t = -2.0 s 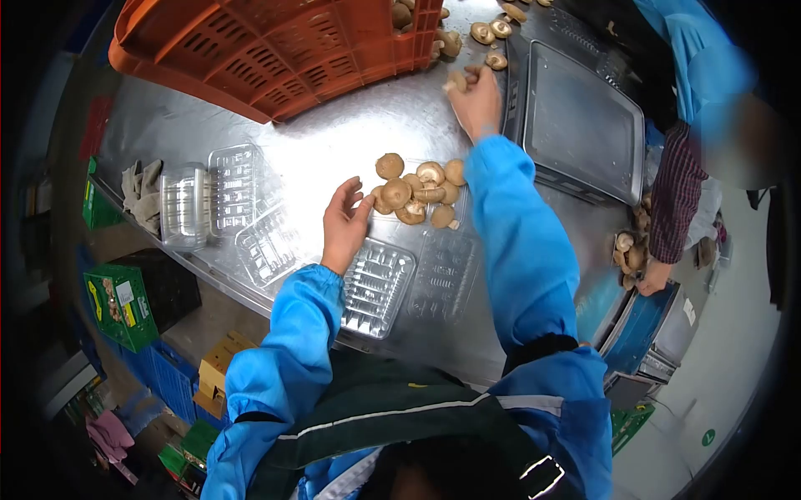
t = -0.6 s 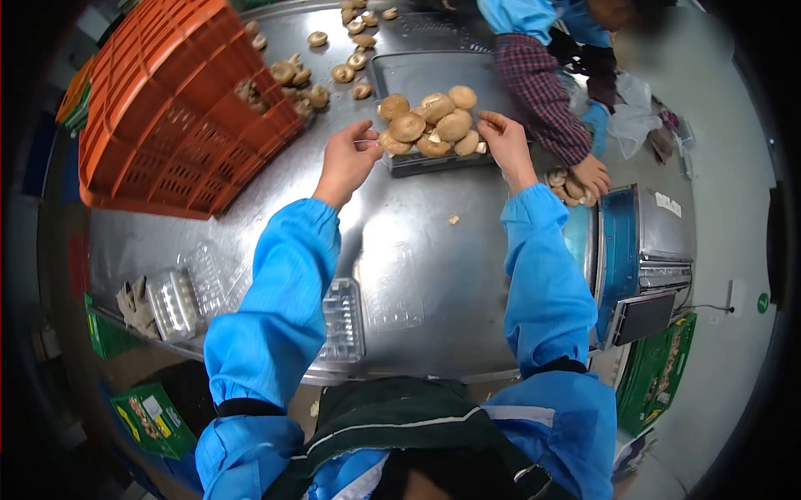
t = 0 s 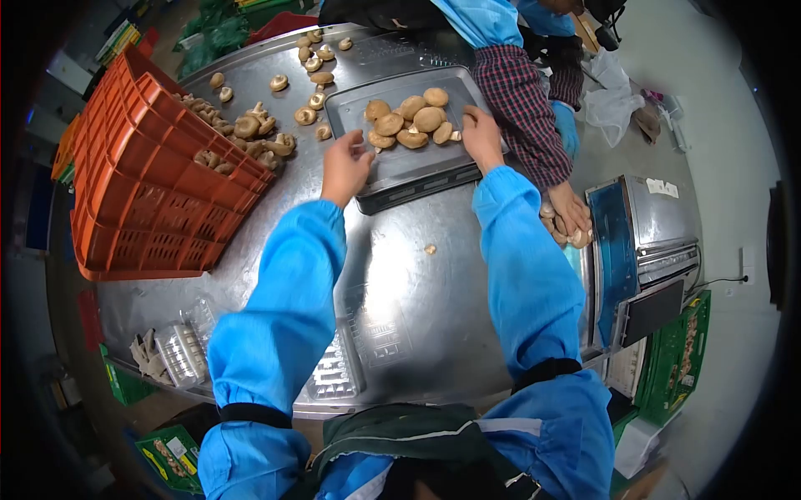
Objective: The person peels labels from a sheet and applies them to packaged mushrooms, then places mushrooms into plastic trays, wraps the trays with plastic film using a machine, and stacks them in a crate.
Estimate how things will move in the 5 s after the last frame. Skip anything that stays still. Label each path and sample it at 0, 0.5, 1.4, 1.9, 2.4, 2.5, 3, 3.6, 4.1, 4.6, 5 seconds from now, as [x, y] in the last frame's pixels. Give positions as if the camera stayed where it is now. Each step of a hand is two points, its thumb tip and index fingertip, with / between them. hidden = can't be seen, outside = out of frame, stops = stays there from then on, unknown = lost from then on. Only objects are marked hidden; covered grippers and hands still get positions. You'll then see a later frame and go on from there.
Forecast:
clear plastic tray: [383, 327] [380, 340] [390, 338] [390, 338] [392, 351] [387, 316] [327, 258] [321, 251] stops
brown mushroom: hidden hidden hidden hidden hidden hidden hidden [279, 158] [302, 259] [313, 257] [313, 257]
left hand: [371, 155]/[364, 138] [367, 382]/[364, 373] [386, 391]/[368, 369] [372, 204]/[355, 176] [324, 267]/[317, 253] [319, 276]/[313, 263] [297, 280]/[277, 257] [291, 264]/[269, 245] [313, 274]/[280, 244] [315, 270]/[284, 242] [317, 270]/[275, 246]
right hand: [466, 116]/[467, 106] [392, 345]/[396, 320] [421, 376]/[421, 373] [483, 187]/[477, 178] [399, 332]/[398, 320] [407, 304]/[408, 299] [291, 192]/[281, 157] [283, 170]/[283, 163] [247, 136]/[253, 120] [243, 148]/[242, 128] [273, 188]/[279, 155]

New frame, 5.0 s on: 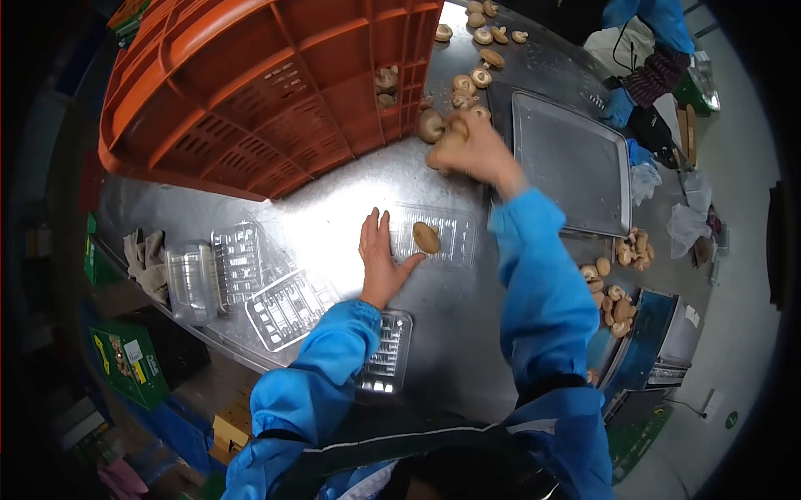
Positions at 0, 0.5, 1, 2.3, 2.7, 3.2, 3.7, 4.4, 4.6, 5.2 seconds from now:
clear plastic tray: [433, 235] [433, 243] [445, 278] [445, 278] [445, 278] [445, 278] [445, 278] [433, 278] [435, 279] [425, 287]
brown mushroom: [425, 237] [425, 237] [425, 237] [425, 237] [425, 237] [425, 237] [425, 237] [425, 237] [425, 237] [426, 296]
large brown mushroom: [456, 130] [410, 219] [410, 219] [410, 219] [435, 249] [425, 255] [417, 259] [414, 261] stops
brown mushroom: [439, 157] [399, 255] [385, 242] [400, 273] hidden hidden hidden [407, 288] [407, 286] [402, 291]
brown mushroom: hidden hidden [461, 201] [452, 288] [452, 288] [452, 288] [452, 288] [452, 288] [452, 288] [445, 304]
brown mushroom: hidden hidden hidden [440, 98] [449, 128] [473, 262] [471, 262] [464, 263] [468, 267] [464, 276]
brown mushroom: hidden hidden hidden hidden hidden [470, 146] [454, 139] [445, 261] [448, 263] [441, 272]
left hand: [420, 258]/[386, 213] [420, 268]/[392, 219] [409, 251]/[382, 227] [409, 289]/[390, 262] [436, 302]/[441, 237] [436, 307]/[432, 247] [434, 305]/[422, 248] [405, 306]/[395, 271] [401, 301]/[391, 269] [407, 308]/[392, 272]
right hand: [434, 156]/[449, 121] [425, 152]/[431, 117] [460, 216]/[465, 187] [437, 112]/[455, 93] [444, 135]/[451, 116] [472, 260]/[486, 236] [456, 142]/[453, 128] [448, 276]/[459, 254] [461, 268]/[471, 246] [457, 270]/[451, 253]

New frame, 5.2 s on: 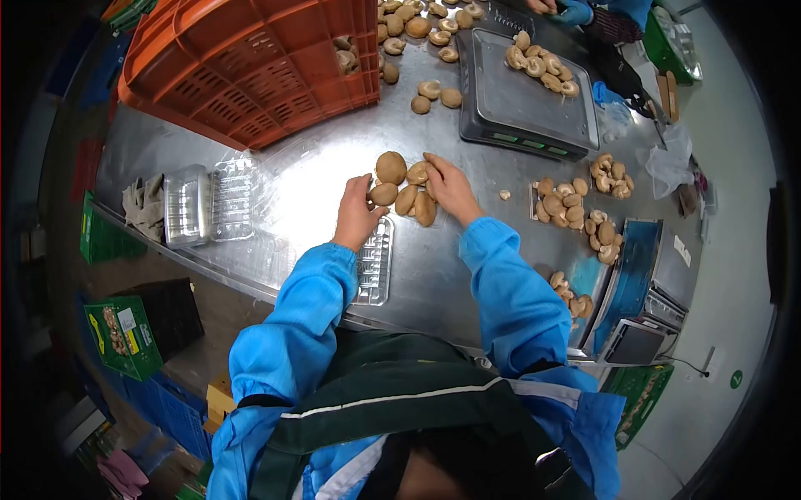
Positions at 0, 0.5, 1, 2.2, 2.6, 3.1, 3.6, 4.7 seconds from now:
stack of empty clear trays: [368, 262] [374, 272] [343, 266] stops
left hand: [388, 210]/[372, 174] [389, 264]/[364, 220] [375, 286]/[377, 249] [488, 353]/[488, 340] [494, 349]/[494, 340] [498, 335]/[502, 326] [495, 324]/[499, 312] [378, 174]/[367, 163]
right hand: [432, 167]/[426, 157] [471, 223]/[469, 215] [384, 284]/[379, 275] [497, 350]/[496, 344] [502, 353]/[499, 347] [497, 345]/[498, 332] [496, 336]/[497, 321] [529, 302]/[527, 300]

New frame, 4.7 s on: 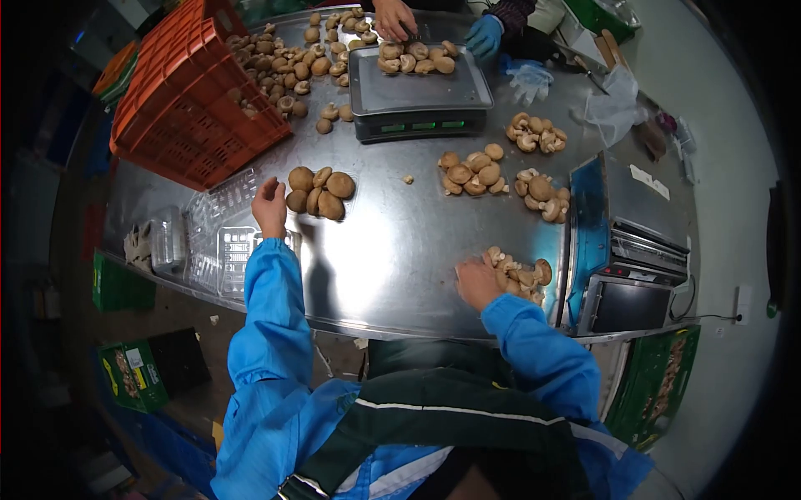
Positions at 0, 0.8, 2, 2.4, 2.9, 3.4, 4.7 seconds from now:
clear plastic tray: [318, 194] [318, 196] [351, 213] [366, 215] [361, 200] [353, 220] [394, 141]
brown mushroom: [313, 201] [313, 205] [347, 224] [362, 226] [360, 214] [353, 235] [396, 154]
large brown mushroom: [302, 179] [301, 182] [331, 200] [343, 201] [332, 188] [322, 209] [362, 132]
brown mushroom: [297, 200] [298, 204] [328, 223] [341, 228] [334, 219] [325, 240] [368, 160]
brown mushroom: [330, 206] [332, 210] [365, 229] [381, 231] [385, 215] [378, 237] [420, 152]
brown mushroom: [340, 185] [341, 188] [374, 206] [390, 206] [389, 184] [382, 204] [421, 123]
brown mushroom: [322, 177] [322, 179] [354, 198] [369, 198] [362, 179] [354, 199] [392, 122]
left hand: [282, 183]/[276, 178] [279, 176]/[280, 177] [314, 195]/[317, 195] [321, 197]/[327, 198] [306, 198]/[310, 189] [297, 221]/[300, 209] [347, 155]/[349, 148]
right hand: [462, 277]/[461, 276] [371, 213]/[376, 200] [386, 226]/[389, 217] [402, 225]/[406, 217] [408, 204]/[409, 195] [401, 224]/[401, 210] [441, 140]/[438, 130]

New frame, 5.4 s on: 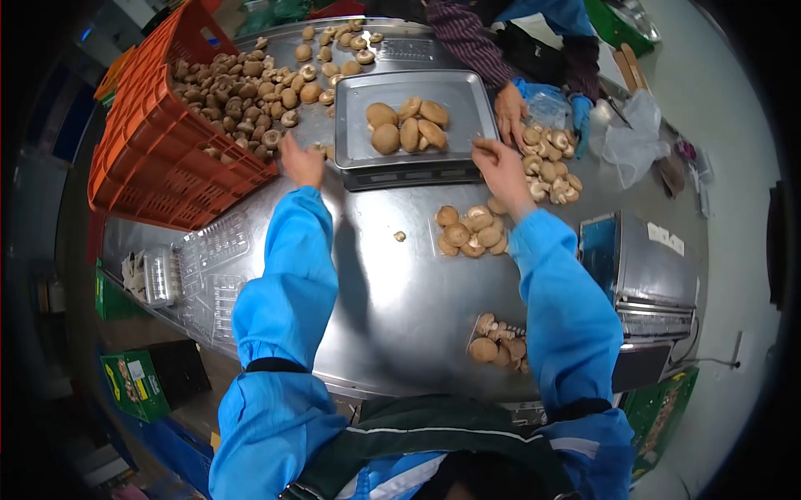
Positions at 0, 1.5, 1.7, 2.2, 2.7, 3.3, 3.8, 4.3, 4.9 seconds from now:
clear plastic tray: [408, 126] [408, 126] [408, 126] [415, 123] [555, 193] [666, 280] [672, 284] [672, 284] [669, 309]
brown mushroom: [409, 135] [409, 135] [409, 135] [415, 133] [548, 204] [662, 287] [673, 295] [673, 295] [669, 320]
large brown mushroom: [382, 116] [382, 116] [382, 116] [388, 116] [525, 172] [663, 268] [665, 269] [665, 269] [661, 300]
brown mushroom: [386, 139] [386, 139] [386, 139] [392, 140] [522, 204] [655, 288] [663, 294] [663, 294] [659, 322]
brown mushroom: [432, 134] [432, 134] [432, 134] [437, 130] [571, 207] [667, 289] [676, 297] [676, 297] [672, 324]
brown mushroom: [433, 112] [433, 112] [433, 112] [439, 108] [584, 183] [678, 273] [682, 278] [682, 278] [683, 300]
brown mushroom: [409, 107] [409, 107] [409, 107] [415, 105] [562, 169] [674, 268] [680, 272] [680, 272] [680, 298]
clear plastic film: hidden hidden hidden hidden hidden [644, 316] [641, 318] [698, 332] [659, 301]
left hand: [305, 142]/[292, 128] [277, 143]/[244, 132] [325, 136]/[319, 124] [377, 140]/[376, 136] [496, 200]/[491, 186] [642, 286]/[638, 271] [635, 319]/[628, 317] [698, 340]/[698, 340] [667, 284]/[656, 291]
right hand: [475, 154]/[475, 144] [423, 393]/[416, 382] [457, 263]/[455, 250] [456, 133]/[455, 140] [586, 218]/[578, 217] [678, 295]/[674, 289] [671, 322]/[675, 320] [725, 334]/[723, 332] [686, 309]/[679, 298]

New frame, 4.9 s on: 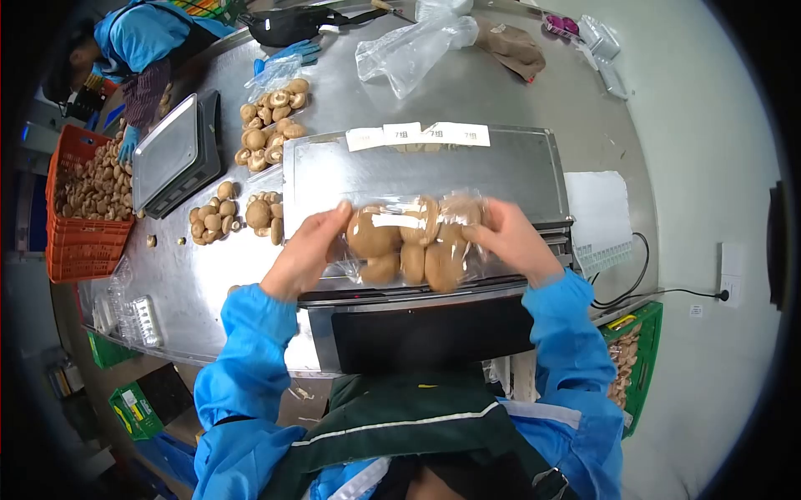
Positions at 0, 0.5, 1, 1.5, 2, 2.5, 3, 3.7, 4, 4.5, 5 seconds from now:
clear plastic tray: [413, 241] [415, 363] [396, 382] [441, 427] [559, 393] [596, 348] hidden hidden hidden hidden hidden
clear tray of mushrooms: [262, 311] [262, 311] [262, 311] [262, 311] [262, 311] [262, 311] [262, 311] [264, 311] [235, 309] [416, 191] [411, 194]
brown mushroom: [412, 261] [412, 380] [387, 394] hidden hidden hidden hidden hidden hidden hidden hidden
large brown mushroom: [372, 232] [386, 354] [365, 370] hidden hidden hidden hidden hidden hidden hidden hidden
brown mushroom: [379, 267] [384, 382] [359, 398] hidden hidden hidden hidden hidden hidden hidden hidden
brown mushroom: [443, 266] [436, 383] [412, 396] hidden hidden hidden hidden hidden hidden hidden hidden
brown mushroom: [459, 219] [447, 355] [424, 369] hidden hidden hidden hidden hidden hidden hidden hidden
brown mushroom: [419, 220] [421, 352] [398, 364] hidden hidden hidden hidden hidden hidden hidden hidden
clear plastic film: [413, 231] [415, 356] [396, 378] [434, 415] [551, 383] [592, 345] hidden hidden hidden hidden hidden
clear plastic film: hidden [430, 246] [430, 246] [430, 246] [430, 246] [430, 246] [430, 246] [430, 246] [430, 246] [430, 246] [408, 258]
left hand: [346, 208]/[369, 219] [368, 337]/[378, 354] [353, 374]/[360, 378] [388, 399]/[403, 377] [533, 388]/[537, 377] [532, 392]/[533, 379] [420, 362]/[420, 350] [227, 294]/[234, 288] [191, 298]/[201, 286] [360, 167]/[355, 151] [337, 272]/[324, 258]
right hand: [460, 235]/[454, 216] [464, 350]/[459, 348] [456, 385]/[456, 383] [470, 420]/[444, 424] [567, 419]/[570, 390] [604, 356]/[602, 348] [619, 346]/[624, 340] [272, 322]/[289, 286] [248, 319]/[249, 272] [450, 198]/[472, 151] [482, 256]/[487, 253]

